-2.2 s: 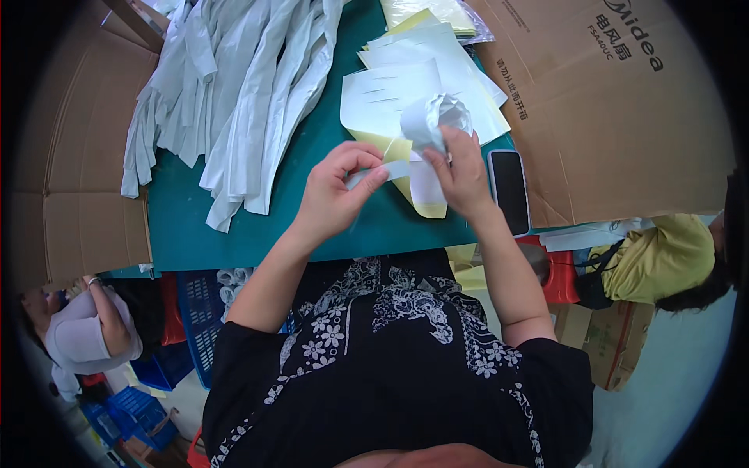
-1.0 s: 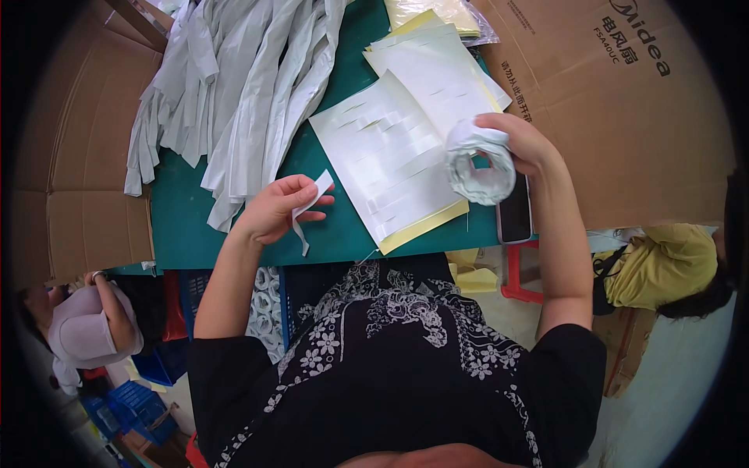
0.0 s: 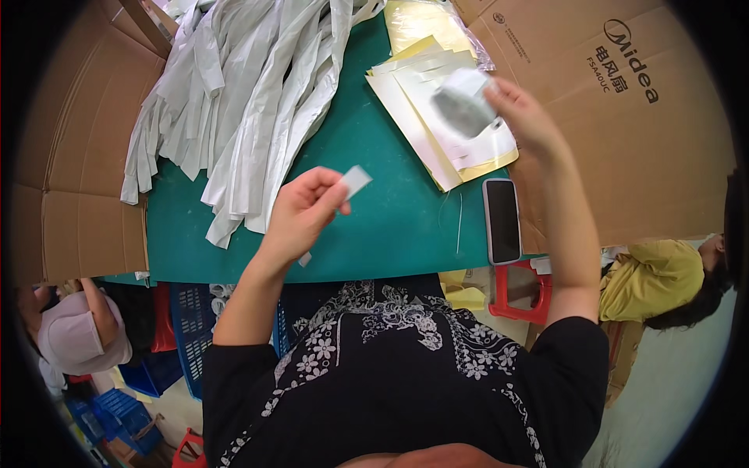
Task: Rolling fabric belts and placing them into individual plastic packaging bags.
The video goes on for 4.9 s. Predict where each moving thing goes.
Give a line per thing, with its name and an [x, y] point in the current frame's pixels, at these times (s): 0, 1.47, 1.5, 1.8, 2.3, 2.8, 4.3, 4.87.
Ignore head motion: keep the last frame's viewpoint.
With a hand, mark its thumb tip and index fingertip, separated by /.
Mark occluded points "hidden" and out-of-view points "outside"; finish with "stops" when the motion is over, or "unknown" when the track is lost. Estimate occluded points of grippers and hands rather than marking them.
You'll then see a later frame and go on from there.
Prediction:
white-wrapped fabric belt: [466, 102] [387, 170] [382, 171] [362, 177] [382, 177] [387, 230] [330, 253] [160, 232]
white sticker strip: [349, 187] hidden hidden [377, 171] [392, 201] [380, 231] hidden hidden
left hand: [345, 187]/[347, 192] [372, 209]/[369, 189] [372, 212]/[373, 190] [354, 216]/[368, 173] [358, 210]/[344, 174] [370, 227]/[383, 217] [306, 246]/[316, 206] [148, 211]/[134, 204]
right hand: [486, 94]/[471, 90] [388, 207]/[393, 182] [386, 209]/[389, 184] [367, 219]/[388, 183] [383, 208]/[383, 185] [386, 225]/[380, 220] [341, 229]/[332, 226] [445, 125]/[446, 123]

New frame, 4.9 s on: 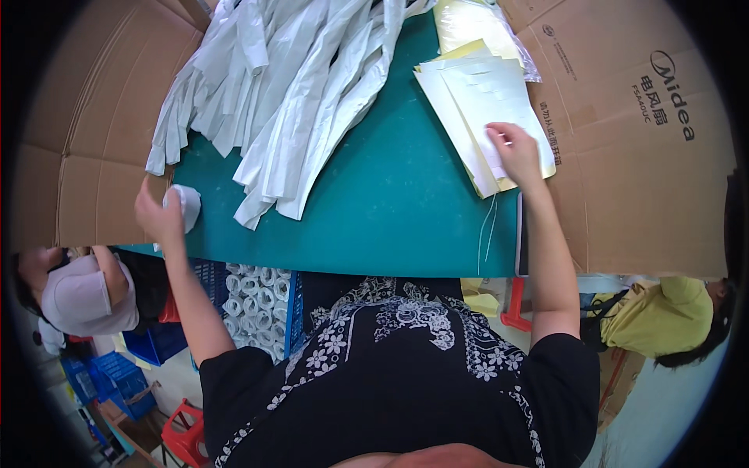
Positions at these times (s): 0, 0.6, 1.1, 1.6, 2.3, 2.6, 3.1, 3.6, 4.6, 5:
white-wrapped fabric belt: hidden [382, 110] [389, 136] [384, 142] [379, 148] [378, 151] [386, 139] [381, 137] [344, 110] [398, 144]
left hand: [172, 187]/[157, 178] [364, 139]/[359, 150] [377, 180]/[381, 185] [366, 275]/[368, 270] [338, 254]/[340, 253] [341, 255]/[333, 263] [346, 278]/[345, 266] [330, 239]/[361, 235] [338, 232]/[346, 224] [397, 248]/[405, 238]
right hand: [488, 132]/[489, 129] [389, 115]/[371, 128] [392, 122]/[383, 129] [388, 107]/[382, 112] [389, 117]/[385, 116] [390, 114]/[388, 114] [398, 111]/[388, 111] [382, 115]/[376, 121] outside [424, 139]/[402, 168]

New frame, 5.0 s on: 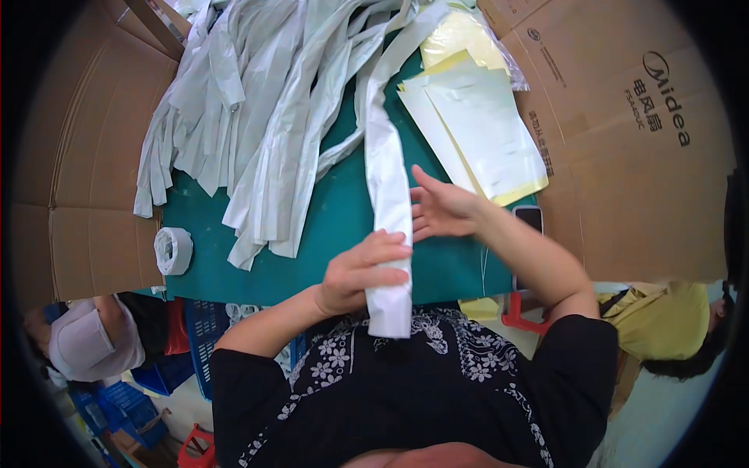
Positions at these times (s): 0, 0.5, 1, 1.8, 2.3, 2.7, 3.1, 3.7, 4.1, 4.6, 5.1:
white-wrapped fabric belt: [387, 181] [402, 244] [397, 261] [411, 249] [387, 244] [394, 243] [381, 269] [397, 258] [398, 261] [426, 229] [587, 189]
left hand: [394, 287]/[402, 278] [398, 261]/[401, 262] [401, 240]/[406, 246] [400, 278]/[406, 265] [369, 220]/[384, 230] [399, 279]/[394, 262] [385, 236]/[390, 250] [390, 294]/[387, 273] [386, 270]/[393, 259] [431, 266]/[424, 248] [485, 182]/[490, 161]
right hand: [413, 167]/[393, 197] [411, 228]/[395, 205] [416, 255]/[403, 234] [404, 242]/[392, 239] [392, 237]/[385, 235] [395, 224]/[378, 221] [386, 257]/[369, 235] [391, 226]/[369, 217] [396, 254]/[382, 239] [441, 242]/[432, 233] [600, 219]/[590, 195]

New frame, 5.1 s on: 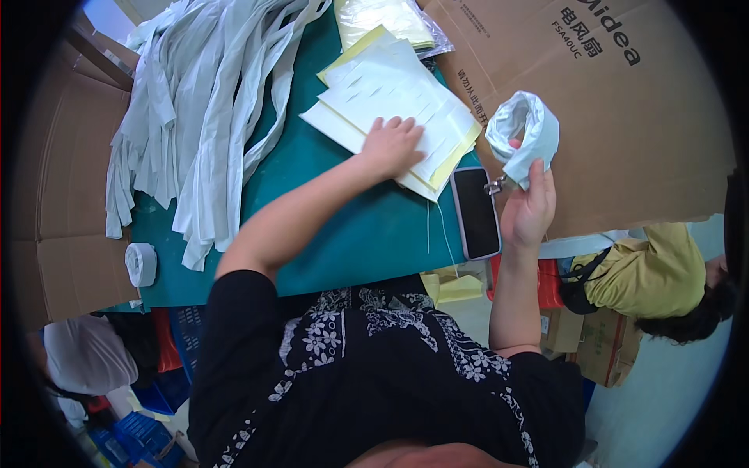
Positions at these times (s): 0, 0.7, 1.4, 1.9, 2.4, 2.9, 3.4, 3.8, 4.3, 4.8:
white-wrapped fabric belt: [523, 135] [483, 128] [445, 89] [422, 105] [412, 112] [306, 221] [305, 230] [297, 218] [304, 197] [277, 217]
white sticker strip: hidden hidden hidden hidden [131, 306] [274, 298] [278, 293] [271, 251] [261, 223] hidden
white and yellow sticker sheet: [401, 111] [382, 119] [379, 115] [383, 113] [390, 113] [369, 126] stops
stack of white and yellow sticker sheets: [337, 129] [320, 120] [316, 130] stops
left hand: [417, 151]/[420, 129] [393, 167]/[392, 163] [413, 171]/[404, 167] [412, 170]/[414, 164] [101, 253]/[101, 249] [295, 261]/[272, 251] [313, 256]/[280, 252] [284, 251]/[262, 240] [298, 234]/[297, 227] [298, 263]/[306, 218]
right hand: [543, 164]/[529, 141] [497, 146]/[485, 133] [449, 93]/[440, 94] [423, 114]/[426, 116] [421, 131]/[429, 116] [320, 254]/[321, 229] [318, 245]/[321, 236] [308, 239]/[314, 220] [309, 230]/[315, 204] [295, 269]/[292, 213]

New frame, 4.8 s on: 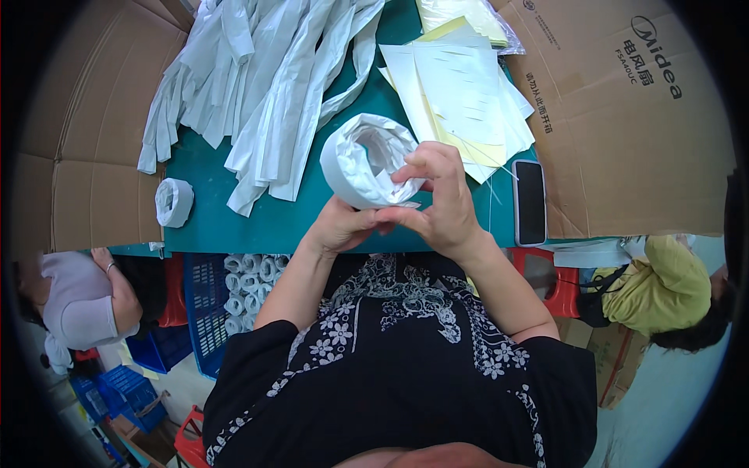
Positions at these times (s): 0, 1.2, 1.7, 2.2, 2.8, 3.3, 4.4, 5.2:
white-wrapped fabric belt: [370, 161] [349, 163] [361, 172] [372, 189] [374, 195] [378, 208] [385, 203] [170, 145]
left hand: [381, 212]/[389, 172] [364, 216]/[377, 199] [366, 222]/[364, 192] [367, 195]/[366, 193] [385, 214]/[373, 199] [380, 212]/[379, 196] [372, 222]/[373, 212] [189, 152]/[164, 130]
right hand: [381, 217]/[401, 154] [371, 213]/[371, 181] [387, 217]/[370, 186] [383, 210]/[385, 151] [390, 201]/[396, 162] [394, 208]/[385, 185] [386, 192]/[392, 201] [431, 166]/[436, 150]

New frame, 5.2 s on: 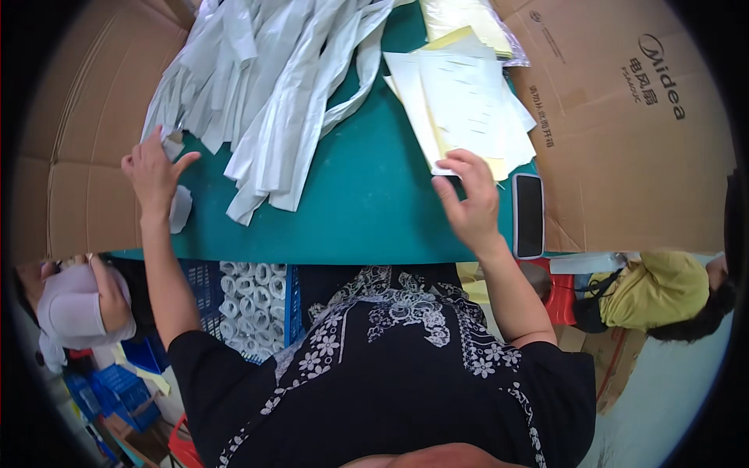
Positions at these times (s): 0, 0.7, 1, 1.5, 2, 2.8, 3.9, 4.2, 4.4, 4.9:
white-wrapped fabric belt: [171, 145] [170, 161] stops
white-wrapped fabric belt: hidden hidden [326, 98] [394, 125] [393, 143] [383, 151] [393, 211] [395, 219] [394, 217] [406, 197]
white and yellow sticker sheet: [463, 111] [486, 107] [494, 103] stops
stack of white and yellow sticker sheets: [407, 99] [434, 102] [438, 103] stops
left hand: [190, 153]/[165, 130] [330, 123]/[315, 114] [323, 136]/[318, 139] [374, 197]/[381, 186] [387, 220]/[409, 210] [384, 219]/[406, 216] [397, 195]/[399, 211] [396, 197]/[404, 209] [384, 189]/[399, 201] [389, 200]/[385, 213]
right hand: [439, 180]/[445, 163] [496, 178]/[491, 154] [485, 133]/[477, 127] [397, 103]/[384, 117] [392, 117]/[381, 122] [378, 118]/[373, 120] [409, 186]/[396, 179] [404, 217]/[399, 199] [405, 210]/[405, 198] [412, 192]/[403, 187]

